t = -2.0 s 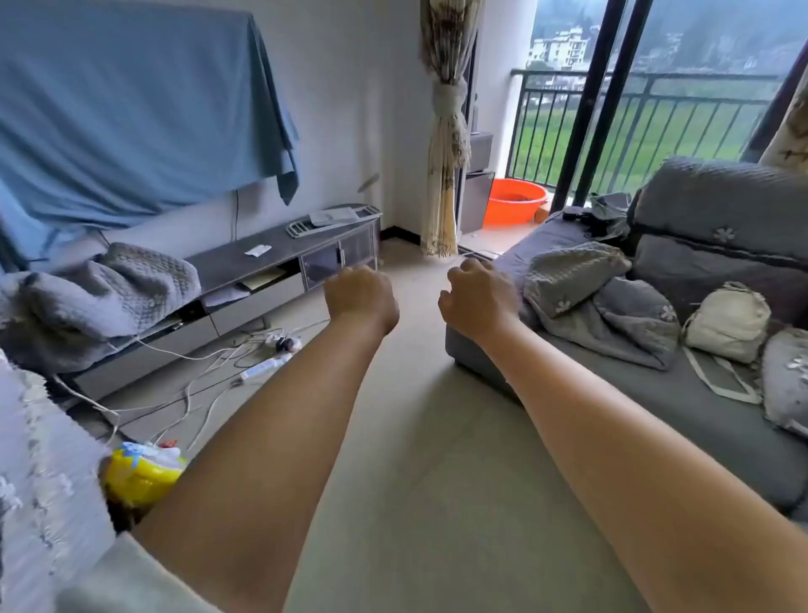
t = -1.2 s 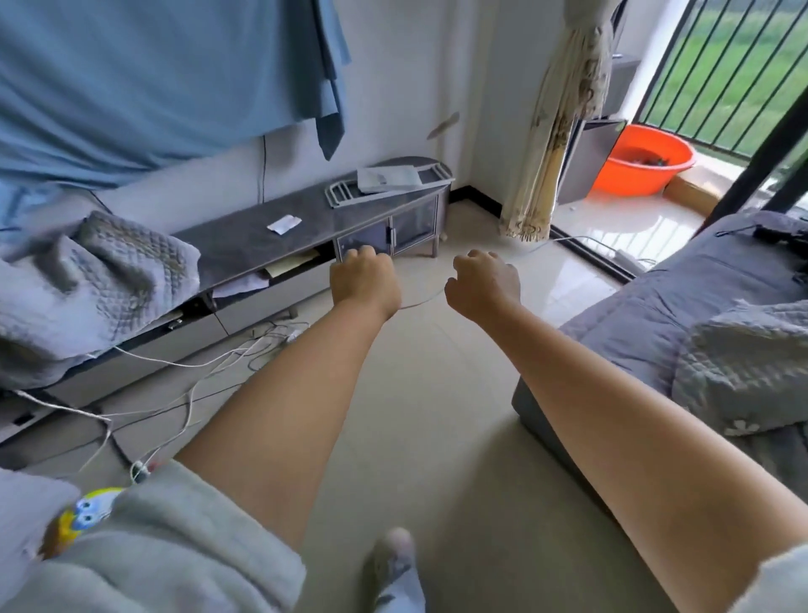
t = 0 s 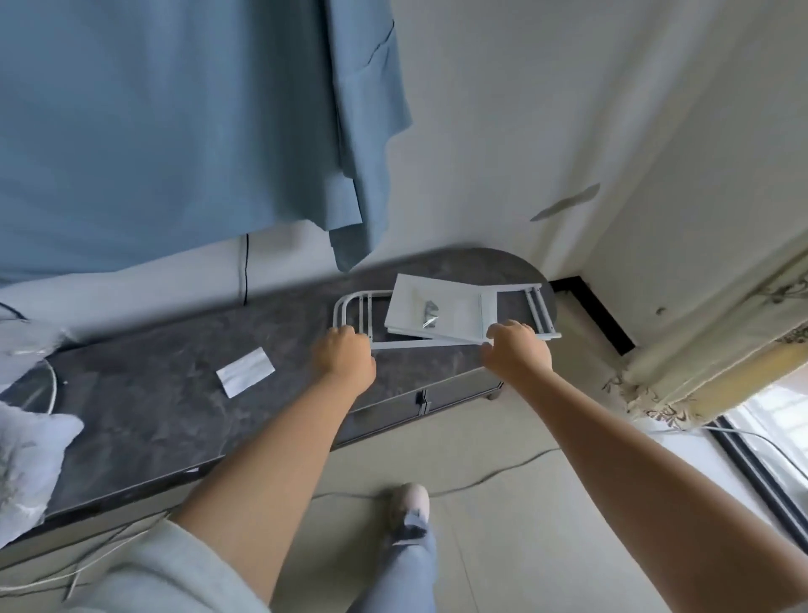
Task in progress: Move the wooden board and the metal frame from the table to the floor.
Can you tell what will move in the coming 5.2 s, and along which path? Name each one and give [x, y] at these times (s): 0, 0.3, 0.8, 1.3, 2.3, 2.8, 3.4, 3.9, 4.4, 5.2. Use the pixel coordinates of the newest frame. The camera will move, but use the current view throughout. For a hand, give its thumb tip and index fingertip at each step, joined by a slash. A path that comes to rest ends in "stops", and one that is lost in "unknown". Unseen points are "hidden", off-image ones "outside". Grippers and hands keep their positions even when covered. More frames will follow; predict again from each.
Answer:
clear bag of screws: [448, 313] [448, 313] [448, 313] [451, 327] [438, 297] [440, 304] [432, 414] outside outside hidden
white wooden board: [441, 310] [441, 310] [441, 310] [441, 317] [441, 317] [442, 296] [413, 382] outside outside outside
left hand: [364, 346]/[356, 342] [401, 297]/[394, 298] [433, 300]/[425, 305] [436, 333]/[421, 342] [415, 293]/[413, 286] [421, 291]/[424, 288] [429, 430]/[423, 428] outside outside outside
right hand: [492, 342]/[491, 339] [500, 307]/[501, 309] [484, 297]/[483, 293] [480, 310]/[479, 311] [467, 303]/[473, 290] [478, 280]/[474, 275] [458, 361]/[438, 360] outside outside outside

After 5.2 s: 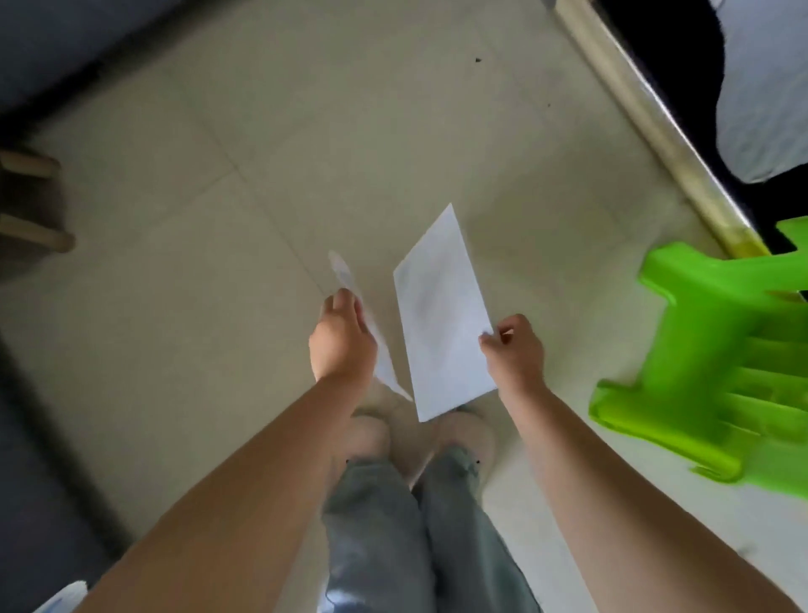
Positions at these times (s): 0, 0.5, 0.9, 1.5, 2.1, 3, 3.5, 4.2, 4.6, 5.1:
clear bag of screws: [371, 329] [359, 313] stops
white wooden board: [444, 316] [442, 297] [434, 290] stops
left hand: [346, 309]/[354, 312] [330, 339]/[331, 324] [396, 344]/[404, 314] outside unknown
right hand: [490, 335]/[498, 335] [477, 336]/[486, 341] [470, 337]/[475, 329] outside unknown

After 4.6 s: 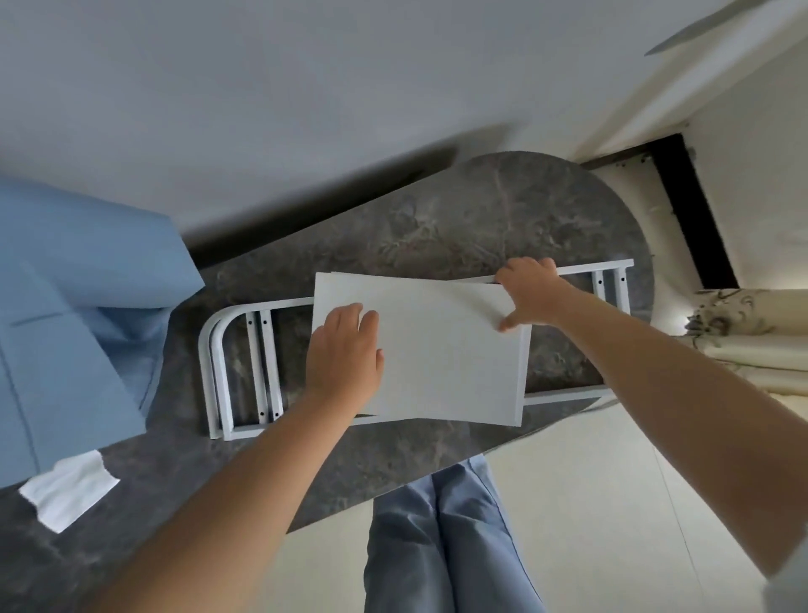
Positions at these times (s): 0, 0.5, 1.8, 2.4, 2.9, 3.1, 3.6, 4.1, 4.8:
white wooden board: [420, 349] [424, 384] [421, 578] outside outside outside outside outside outside
white wooden board: hidden [433, 312] [423, 394] outside outside outside outside outside outside
left hand: [372, 364]/[362, 332] [437, 344]/[436, 326] [409, 595]/[395, 567] outside outside outside outside outside outside
right hand: [490, 329]/[494, 278] [518, 361]/[513, 335] [492, 392]/[511, 375] outside outside outside outside outside outside

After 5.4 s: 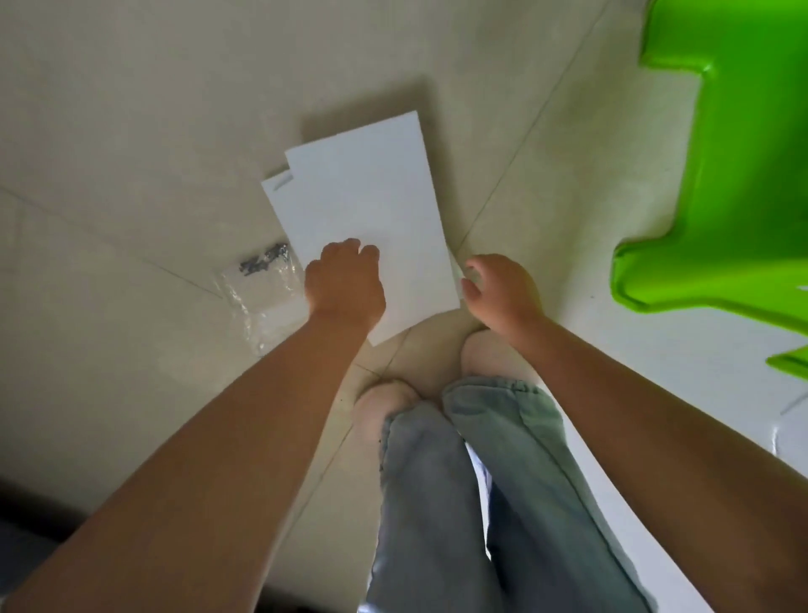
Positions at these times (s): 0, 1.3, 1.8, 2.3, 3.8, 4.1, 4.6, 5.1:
left hand: [363, 265]/[365, 240] outside outside outside outside outside outside outside
right hand: [464, 277]/[469, 261] outside outside outside outside outside outside outside

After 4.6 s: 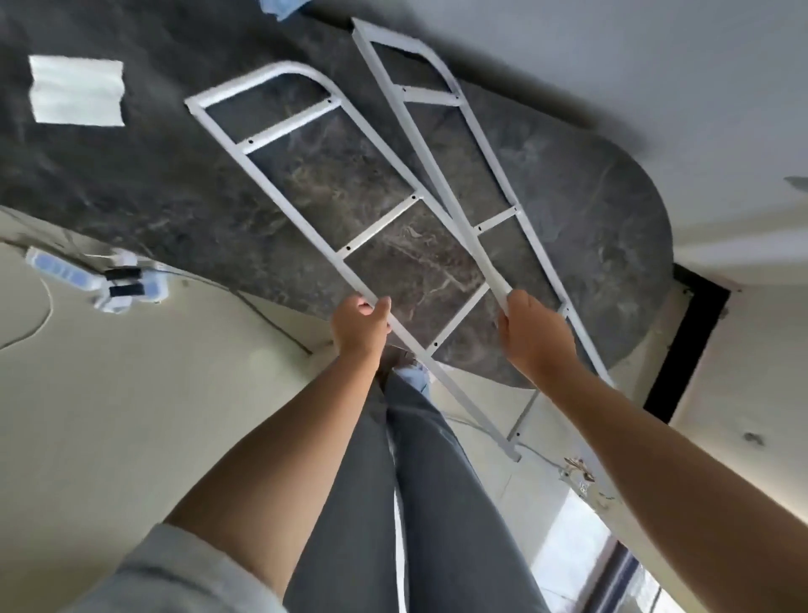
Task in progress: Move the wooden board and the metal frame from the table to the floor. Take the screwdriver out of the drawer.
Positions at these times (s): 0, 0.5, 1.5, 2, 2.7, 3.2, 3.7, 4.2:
white metal frame: [492, 227] [243, 411] outside outside outside outside outside outside
white metal frame: [372, 246] [128, 453] outside outside outside outside outside outside
left hand: [384, 296]/[381, 310] [139, 439]/[149, 457] outside outside outside outside outside outside
right hand: [501, 305]/[511, 302] [269, 417]/[291, 396] outside outside outside outside outside outside

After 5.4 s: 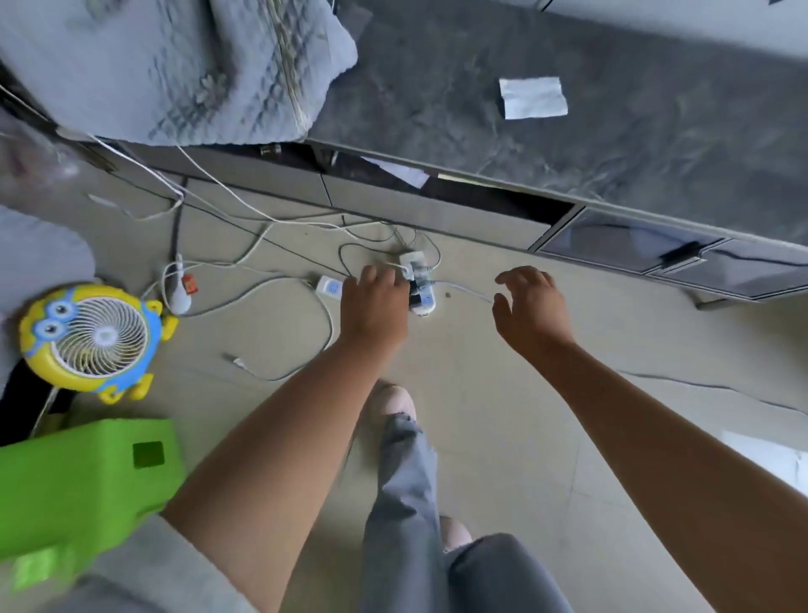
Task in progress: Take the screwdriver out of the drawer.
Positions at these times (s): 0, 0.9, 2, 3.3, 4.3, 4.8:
gray-fronted wooden drawer: [433, 215] [433, 215] [431, 215] [427, 300] [435, 234] [440, 219]
screwdriver: hidden hidden hidden [449, 250] [416, 221] [419, 202]
left hand: [394, 295]/[395, 281] [375, 153]/[381, 123] [393, 155]/[391, 143] [383, 156]/[386, 128] [384, 160]/[388, 131] [379, 168]/[382, 150]
right hand: [501, 295]/[499, 278] [444, 210]/[440, 200] [429, 215]/[426, 214] [457, 256]/[457, 250] [430, 225]/[427, 221] [430, 206]/[430, 202]

